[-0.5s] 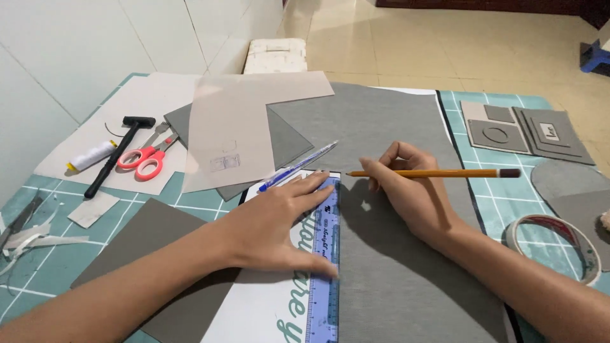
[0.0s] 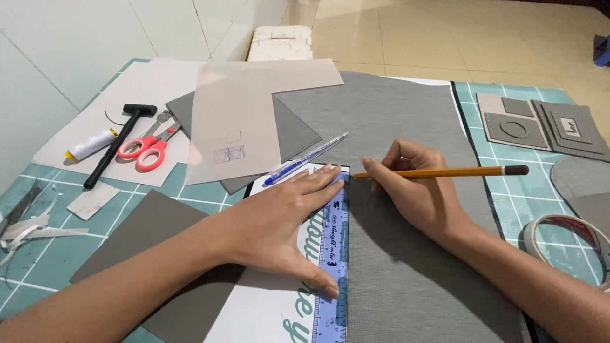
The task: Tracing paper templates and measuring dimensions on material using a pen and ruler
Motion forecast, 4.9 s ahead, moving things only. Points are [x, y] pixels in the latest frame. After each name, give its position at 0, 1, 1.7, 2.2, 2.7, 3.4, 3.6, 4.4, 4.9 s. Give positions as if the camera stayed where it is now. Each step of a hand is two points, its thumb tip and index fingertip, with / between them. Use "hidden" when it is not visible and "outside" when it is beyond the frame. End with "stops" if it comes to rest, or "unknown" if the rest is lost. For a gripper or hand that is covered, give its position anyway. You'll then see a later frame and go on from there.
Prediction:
orange pencil: [439, 172] [440, 173] [430, 195] [457, 246] [467, 265] [467, 261] [470, 259] [446, 150] [440, 156]
right hand: [363, 162]/[379, 179] [362, 162]/[380, 181] [357, 171]/[378, 189] [358, 215]/[388, 241] [358, 262]/[398, 291] [367, 264]/[405, 287] [372, 266]/[412, 283] [367, 146]/[381, 165] [364, 155]/[378, 173]

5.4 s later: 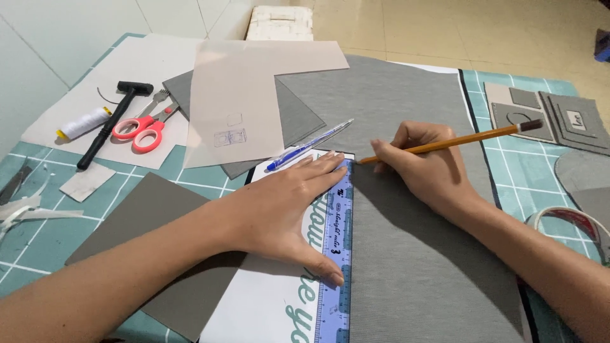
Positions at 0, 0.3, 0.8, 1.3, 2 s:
orange pencil: [450, 143] [452, 142] [464, 141] [461, 141] [448, 144]
blue translucent ruler: [336, 254] [338, 255] [338, 260] [265, 245] [184, 308]
left hand: [334, 285]/[347, 165] [335, 284]/[348, 165] [344, 268]/[355, 162] [287, 161]/[299, 101] [196, 320]/[238, 215]
right hand: [372, 141]/[386, 163] [376, 139]/[388, 159] [383, 128]/[396, 148] [381, 130]/[399, 152] [376, 133]/[389, 158]

